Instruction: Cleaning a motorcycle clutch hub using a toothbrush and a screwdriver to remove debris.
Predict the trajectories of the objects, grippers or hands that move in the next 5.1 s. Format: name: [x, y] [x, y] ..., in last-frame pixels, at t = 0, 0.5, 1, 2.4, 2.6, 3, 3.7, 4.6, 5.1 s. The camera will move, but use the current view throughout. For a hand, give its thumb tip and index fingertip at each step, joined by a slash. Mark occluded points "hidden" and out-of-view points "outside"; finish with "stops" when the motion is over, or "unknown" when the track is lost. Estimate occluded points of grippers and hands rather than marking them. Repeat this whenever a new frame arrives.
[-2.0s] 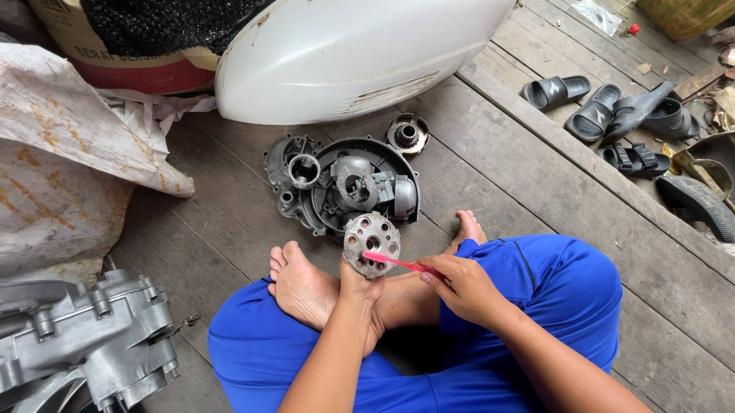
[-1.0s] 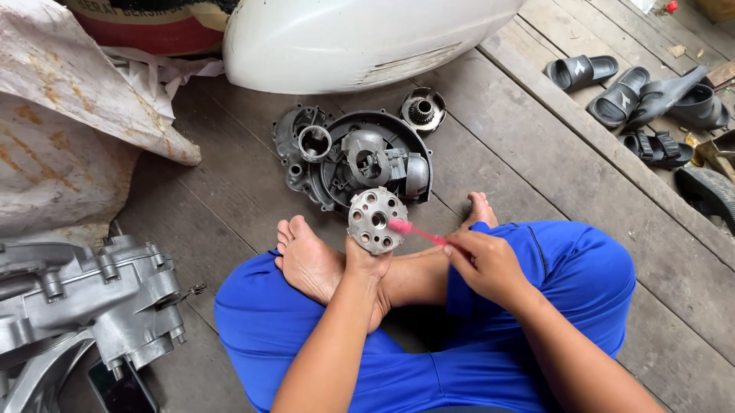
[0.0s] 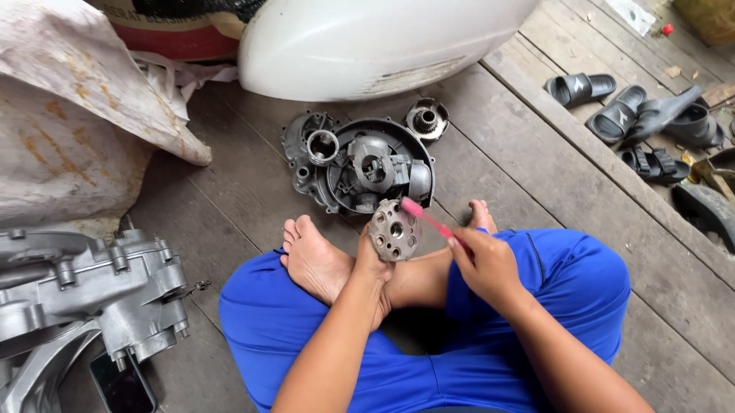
round metal clutch hub with holes: [394, 231] [390, 220] [384, 222] [397, 214] [390, 222] [383, 211] [393, 225] [402, 220] [400, 222]
pink toothbrush: [439, 227] [439, 245] [429, 251] [422, 242] [434, 224] [435, 228] [443, 254] [433, 242] [430, 227]
left hand: [376, 215]/[388, 215] [372, 210]/[384, 210] [371, 214]/[379, 212] [386, 213]/[388, 215] [382, 217]/[389, 225] [373, 207]/[395, 222] [402, 239]/[402, 230] [385, 206]/[396, 228] [380, 213]/[387, 224]
right hand: [450, 243]/[447, 235] [450, 257]/[450, 251] [445, 260]/[445, 258] [439, 253]/[439, 251] [446, 242]/[449, 241] [448, 243]/[451, 242] [459, 267]/[459, 261] [456, 252]/[449, 253] [449, 242]/[449, 244]

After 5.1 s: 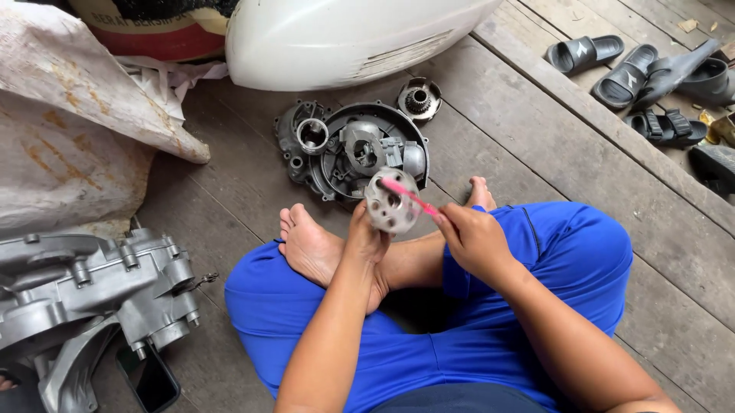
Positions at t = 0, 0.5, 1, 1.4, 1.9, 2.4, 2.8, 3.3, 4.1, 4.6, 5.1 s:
round metal clutch hub with holes: [393, 201] [387, 193] [378, 215] [390, 190] [385, 190] [387, 194] [384, 189] [395, 189] [379, 197] stops
pink toothbrush: [421, 203] [429, 193] [425, 231] [441, 211] [440, 222] [432, 231] [439, 214] [436, 227] [433, 227] [423, 216] [425, 213]
left hand: [372, 193]/[381, 203] [375, 194]/[379, 202] [371, 196]/[379, 195] [378, 194]/[381, 193] [372, 190]/[378, 189] [372, 193]/[376, 195] [371, 189]/[384, 197] [391, 200]/[385, 195] [364, 196]/[374, 197] [368, 204]/[376, 204] [367, 205]/[378, 205]
right hand: [440, 216]/[441, 219] [443, 213]/[449, 222] [438, 241]/[447, 247] [452, 223]/[459, 229] [449, 232]/[456, 238] [446, 237]/[454, 245] [450, 226]/[455, 234] [450, 236]/[454, 242] [446, 236]/[447, 238] [447, 229]/[446, 223] [451, 208]/[448, 203]

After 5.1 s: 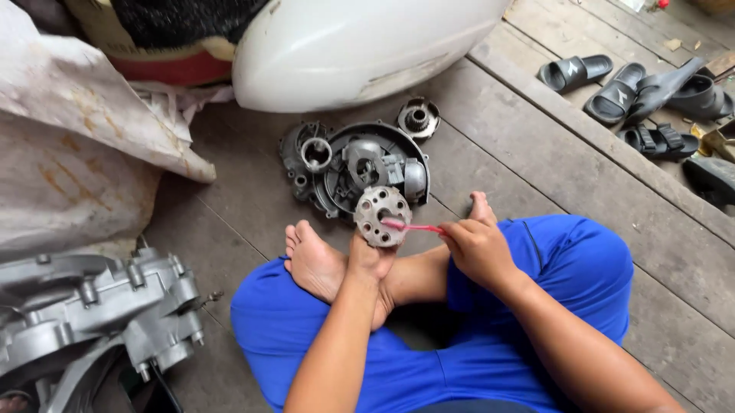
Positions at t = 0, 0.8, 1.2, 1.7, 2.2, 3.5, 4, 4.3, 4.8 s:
pink toothbrush: [425, 227] [418, 230] [450, 222] [429, 228] [422, 235] [495, 166] [419, 202] [449, 177] [424, 180]
left hand: [368, 221]/[378, 220] [365, 216]/[374, 216] [365, 214]/[374, 216] [366, 215]/[375, 216] [364, 217]/[375, 218] [369, 212]/[384, 221] [360, 204]/[376, 223] [365, 203]/[380, 222] [367, 207]/[380, 225]
right hand: [450, 223]/[447, 218] [445, 223]/[439, 222] [460, 220]/[451, 212] [459, 228]/[447, 226] [448, 225]/[443, 226] [456, 201]/[453, 203] [451, 205]/[454, 207] [466, 191]/[467, 201] [454, 189]/[455, 191]

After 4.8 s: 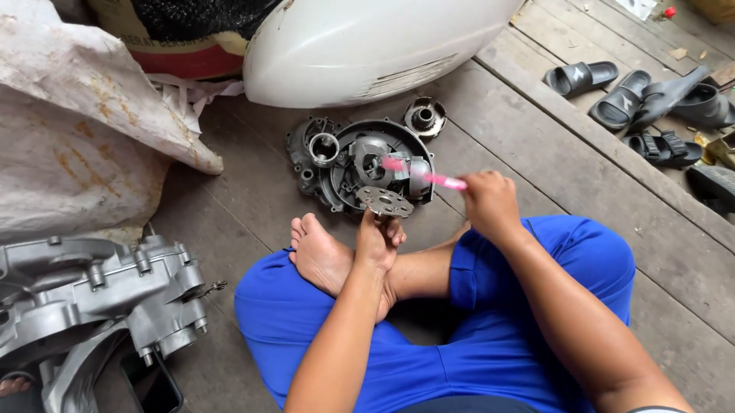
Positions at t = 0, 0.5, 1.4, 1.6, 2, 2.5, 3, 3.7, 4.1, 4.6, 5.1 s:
pink toothbrush: [431, 178] [408, 188] [517, 157] [429, 195] [535, 139] [523, 151] [456, 173] [552, 146] [445, 189] [425, 201] [505, 160]
right hand: [460, 188]/[461, 189] [453, 194]/[448, 189] [491, 173]/[474, 161] [478, 185]/[464, 171] [485, 176]/[473, 182] [493, 171]/[470, 168] [487, 187]/[479, 183] [508, 175]/[486, 173] [485, 192]/[475, 189] [459, 202]/[459, 200] [493, 182]/[480, 185]

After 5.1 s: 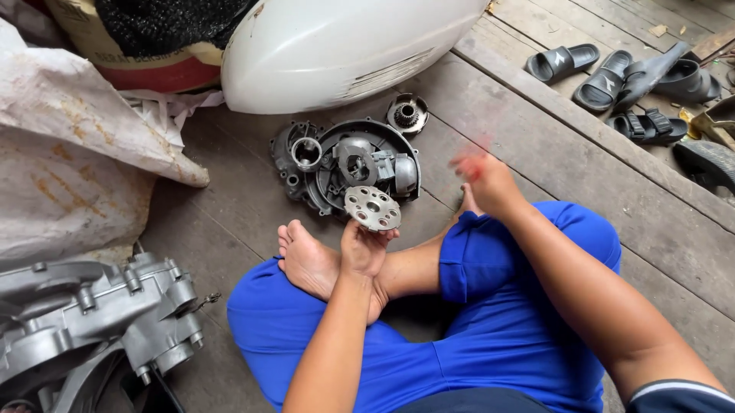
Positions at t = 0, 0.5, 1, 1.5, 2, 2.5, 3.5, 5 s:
round metal clutch hub with holes: [372, 208] [368, 210] [369, 212] [370, 212] [369, 213] [371, 211] [374, 210] [386, 217]
pink toothbrush: [478, 151] [402, 195] [418, 227] [512, 149] [463, 170] [488, 149] [440, 164] [412, 211]
left hand: [358, 215]/[374, 224] [352, 215]/[371, 222] [353, 218]/[371, 225] [353, 218]/[371, 224] [354, 218]/[372, 223] [357, 216]/[373, 221] [363, 220]/[372, 219] [396, 236]/[393, 230]
right hand: [469, 174]/[456, 179] [436, 198]/[441, 197] [436, 191]/[433, 188] [478, 157]/[457, 161] [434, 197]/[430, 199] [444, 181]/[429, 181] [453, 170]/[441, 173] [428, 211]/[439, 208]

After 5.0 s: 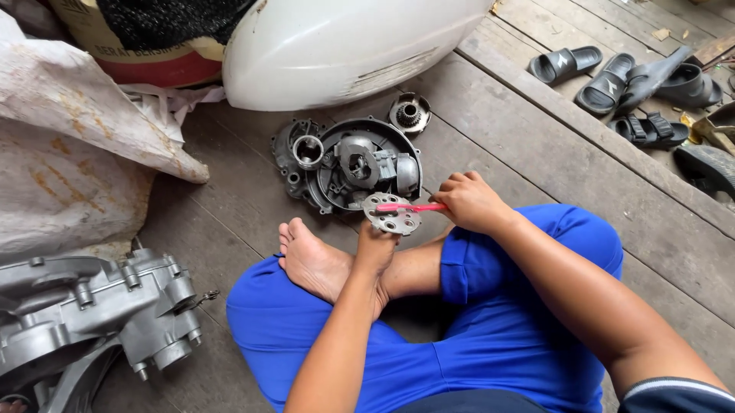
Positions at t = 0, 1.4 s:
pink toothbrush: [418, 208] [533, 136]
left hand: [402, 232]/[399, 226] [406, 223]/[390, 212]
right hand: [434, 209]/[446, 206] [477, 157]/[462, 169]

